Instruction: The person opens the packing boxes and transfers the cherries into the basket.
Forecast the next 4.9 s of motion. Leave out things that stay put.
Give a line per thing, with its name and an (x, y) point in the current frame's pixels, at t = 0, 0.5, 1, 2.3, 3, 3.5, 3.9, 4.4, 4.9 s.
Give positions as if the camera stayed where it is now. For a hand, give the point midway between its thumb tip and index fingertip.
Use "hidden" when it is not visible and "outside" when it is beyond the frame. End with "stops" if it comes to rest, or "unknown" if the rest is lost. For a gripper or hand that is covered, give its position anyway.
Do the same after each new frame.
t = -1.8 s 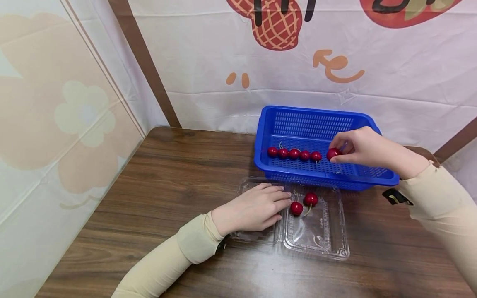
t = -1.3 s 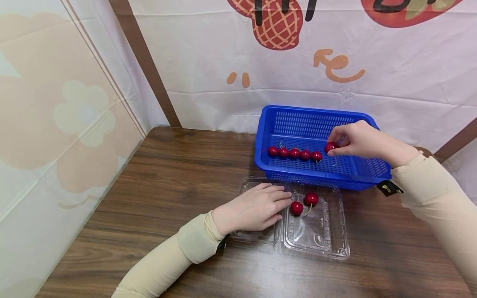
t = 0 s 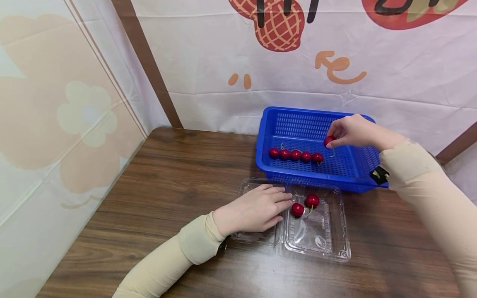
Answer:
red cherry: (329, 142) (328, 141) (326, 141) (330, 152) (330, 158) stops
right hand: (318, 144) (316, 142) (314, 143) (317, 153) (318, 159) (317, 158) (317, 159) (315, 155) (318, 157)

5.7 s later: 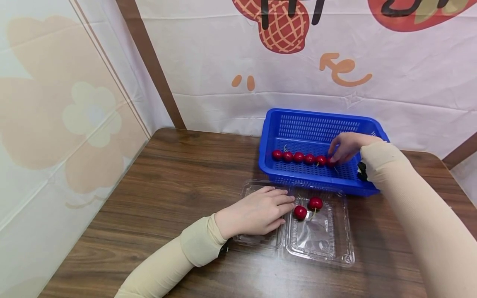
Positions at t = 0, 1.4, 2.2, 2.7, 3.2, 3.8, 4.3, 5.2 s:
right hand: (319, 158) (323, 143) (324, 156) (325, 168) (322, 182) (314, 198) (308, 206) (296, 212)

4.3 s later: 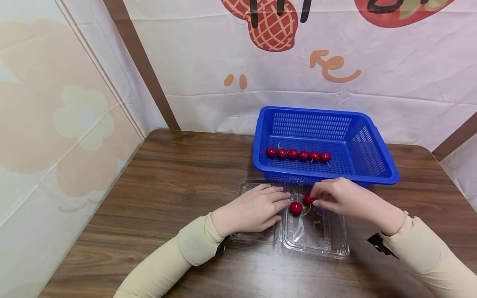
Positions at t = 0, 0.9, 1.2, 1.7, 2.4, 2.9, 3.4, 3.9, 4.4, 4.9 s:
red cherry: (296, 209) (296, 209) (296, 209) (296, 210) (298, 212) (300, 209) (306, 207) (311, 207) (319, 203) (324, 200)
right hand: (302, 201) (291, 208) (288, 209) (286, 212) (287, 214) (289, 211) (295, 208) (299, 210) (306, 206) (311, 202)

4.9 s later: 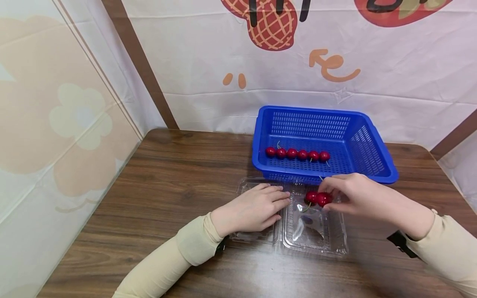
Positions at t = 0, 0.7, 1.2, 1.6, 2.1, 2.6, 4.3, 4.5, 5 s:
red cherry: (323, 199) (331, 185) (336, 174) (338, 164) (337, 156) (333, 151) (326, 140) stops
right hand: (311, 202) (320, 188) (325, 177) (326, 168) (325, 158) (321, 154) (315, 143) stops

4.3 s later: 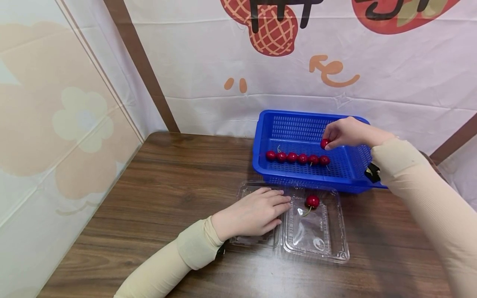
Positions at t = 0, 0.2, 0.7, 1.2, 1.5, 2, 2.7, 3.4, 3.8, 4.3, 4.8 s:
red cherry: (326, 144) (327, 144) (326, 146) (327, 147) (329, 148) (334, 154) (334, 160) stops
right hand: (315, 146) (316, 146) (315, 148) (317, 149) (319, 150) (323, 155) (323, 160) (321, 162) (320, 161) (319, 158) (322, 154)

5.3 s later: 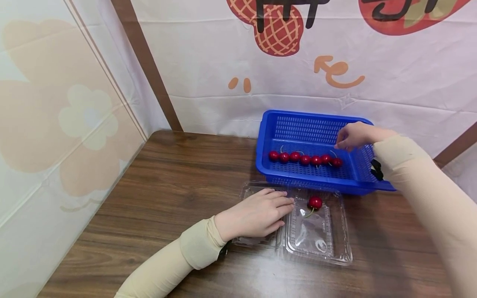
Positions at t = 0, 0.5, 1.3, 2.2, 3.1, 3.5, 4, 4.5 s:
right hand: (326, 148) (324, 147) (325, 157) (320, 180) (313, 201) (307, 208) (307, 206) (307, 202)

